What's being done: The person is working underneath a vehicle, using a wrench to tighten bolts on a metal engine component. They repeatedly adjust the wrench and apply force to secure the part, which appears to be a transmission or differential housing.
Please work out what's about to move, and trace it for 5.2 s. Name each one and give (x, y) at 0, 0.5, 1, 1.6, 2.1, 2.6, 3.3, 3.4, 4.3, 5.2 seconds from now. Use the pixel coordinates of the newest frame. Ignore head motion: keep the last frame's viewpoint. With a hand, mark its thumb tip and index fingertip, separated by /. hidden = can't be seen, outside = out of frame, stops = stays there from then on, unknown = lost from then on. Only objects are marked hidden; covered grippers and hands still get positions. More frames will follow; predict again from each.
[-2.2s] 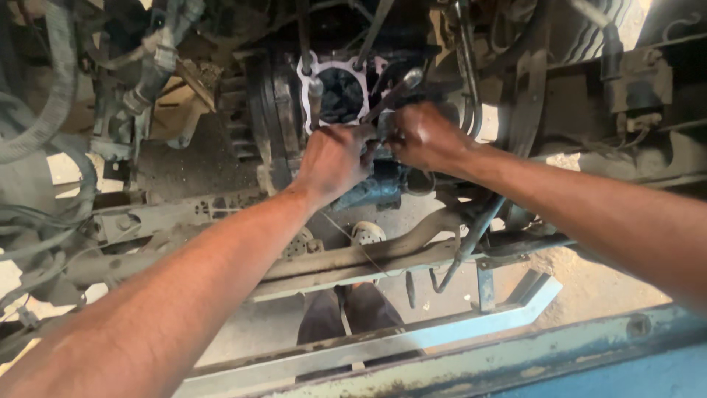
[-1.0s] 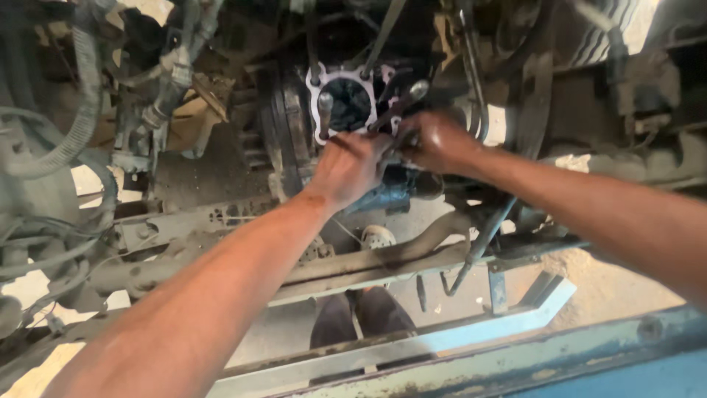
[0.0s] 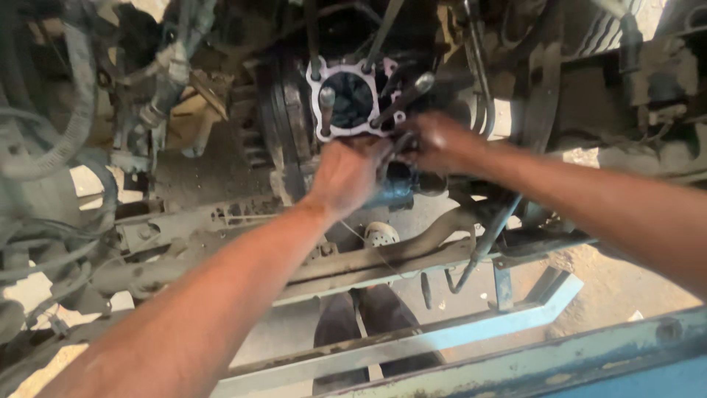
dirty grey rag: (389, 155) (383, 160) (382, 154) (381, 149) (383, 146) (381, 149) (377, 151) (379, 150) (373, 159) (345, 253)
left hand: (377, 166)/(390, 150) (372, 174)/(381, 155) (370, 169)/(381, 148) (368, 163)/(374, 146) (368, 164)/(378, 147) (373, 170)/(384, 145) (369, 167)/(373, 150) (369, 166)/(375, 149) (352, 178)/(350, 172) (363, 254)/(347, 233)
right hand: (404, 154)/(393, 137) (404, 163)/(384, 139) (395, 156)/(382, 142) (395, 153)/(376, 129) (395, 149)/(380, 141) (398, 149)/(393, 144) (398, 149)/(391, 143) (395, 151)/(386, 140) (396, 180)/(389, 171) (399, 181)/(417, 195)

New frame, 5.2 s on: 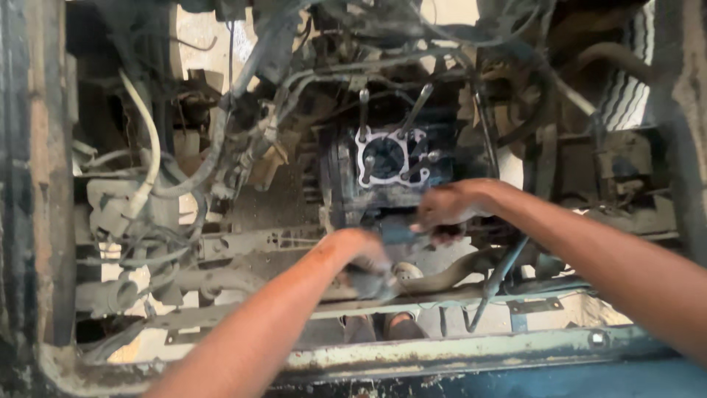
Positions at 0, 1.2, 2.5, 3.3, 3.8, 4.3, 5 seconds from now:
dirty grey rag: (370, 283) (311, 150) (320, 152) (327, 153) (332, 157) stops
left hand: (384, 285)/(373, 268) (320, 166)/(295, 151) (327, 171)/(303, 150) (335, 172)/(311, 150) stops
right hand: (416, 230)/(431, 242) (404, 204)/(405, 199) (414, 211)/(407, 201) (414, 212)/(404, 198) (437, 196)/(428, 183) (407, 202)/(410, 200) (412, 205)/(408, 196)

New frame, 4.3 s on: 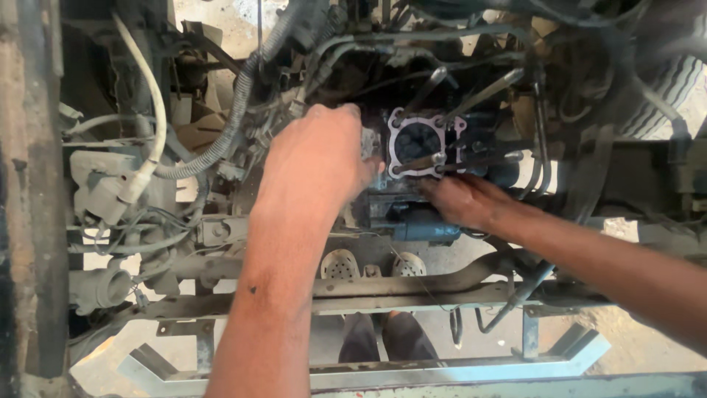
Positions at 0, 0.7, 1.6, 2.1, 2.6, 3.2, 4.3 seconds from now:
left hand: (374, 166)/(344, 137) (371, 163)/(341, 135) (377, 160)/(360, 133) (377, 156)/(360, 133) (379, 162)/(362, 136) (370, 164)/(356, 139) (385, 160)/(368, 133)
right hand: (431, 191)/(431, 189) (433, 193)/(426, 183) (419, 190)/(414, 205) (425, 196)/(418, 197) (432, 194)/(437, 197) (430, 195)/(401, 183) (417, 201)/(410, 197)

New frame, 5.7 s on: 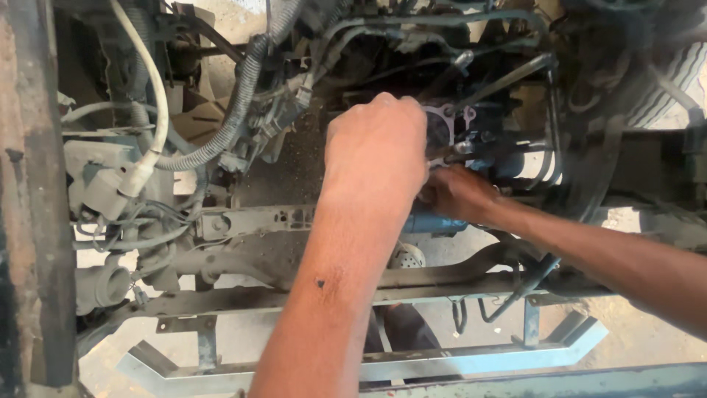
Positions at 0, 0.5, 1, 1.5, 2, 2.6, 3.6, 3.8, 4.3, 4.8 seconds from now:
small metal scraper blade: hidden hidden hidden hidden hidden (407, 223) (421, 194) (423, 196) (424, 193) (425, 189)
left hand: (410, 159)/(400, 132) (403, 155)/(403, 133) (403, 150)/(406, 136) (405, 151)/(406, 135) (401, 161)/(396, 137) (385, 167)/(369, 154) (361, 86)/(322, 108) (379, 92)/(340, 115) (391, 100)/(352, 123) (398, 102)/(359, 121)
right hand: (428, 197)/(425, 198) (421, 195)/(420, 196) (422, 200)/(414, 193) (420, 201)/(411, 180) (425, 203)/(428, 195) (423, 234)/(410, 229) (434, 196)/(435, 200) (432, 196)/(435, 196) (456, 190)/(437, 179) (450, 198)/(426, 178)

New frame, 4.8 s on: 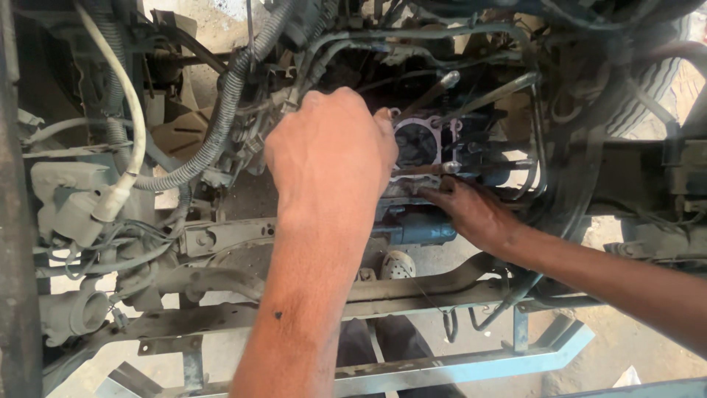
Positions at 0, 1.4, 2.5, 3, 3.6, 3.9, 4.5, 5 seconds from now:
left hand: (385, 111)/(345, 130) (396, 120)/(359, 138) (394, 118)/(357, 138) (397, 117)/(364, 136) (397, 122)/(365, 140) (398, 122)/(364, 138) (402, 124)/(374, 137) (402, 131)/(373, 145)
right hand: (438, 201)/(413, 182) (400, 195)/(396, 192) (412, 192)/(408, 189) (400, 186)/(401, 187) (396, 193)/(398, 199) (397, 189)/(400, 201) (400, 189)/(406, 205) (392, 185)/(404, 196)

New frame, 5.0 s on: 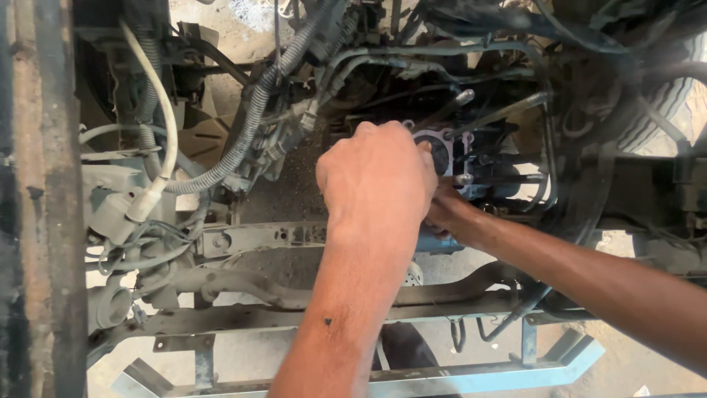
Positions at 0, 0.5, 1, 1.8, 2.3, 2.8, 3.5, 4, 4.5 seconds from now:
left hand: (421, 149)/(393, 160) (406, 132)/(383, 150) (404, 135)/(384, 153) (412, 135)/(385, 147) (412, 138)/(384, 146) (407, 134)/(376, 144) (403, 126)/(374, 146) (405, 136)/(372, 152) (409, 134)/(380, 155)
right hand: (407, 199)/(418, 211) (411, 207)/(409, 211) (401, 214)/(400, 216) (413, 210)/(406, 212) (408, 209)/(406, 217) (408, 198)/(400, 203) (429, 217)/(424, 217) (405, 215)/(397, 215) (407, 213)/(404, 213)

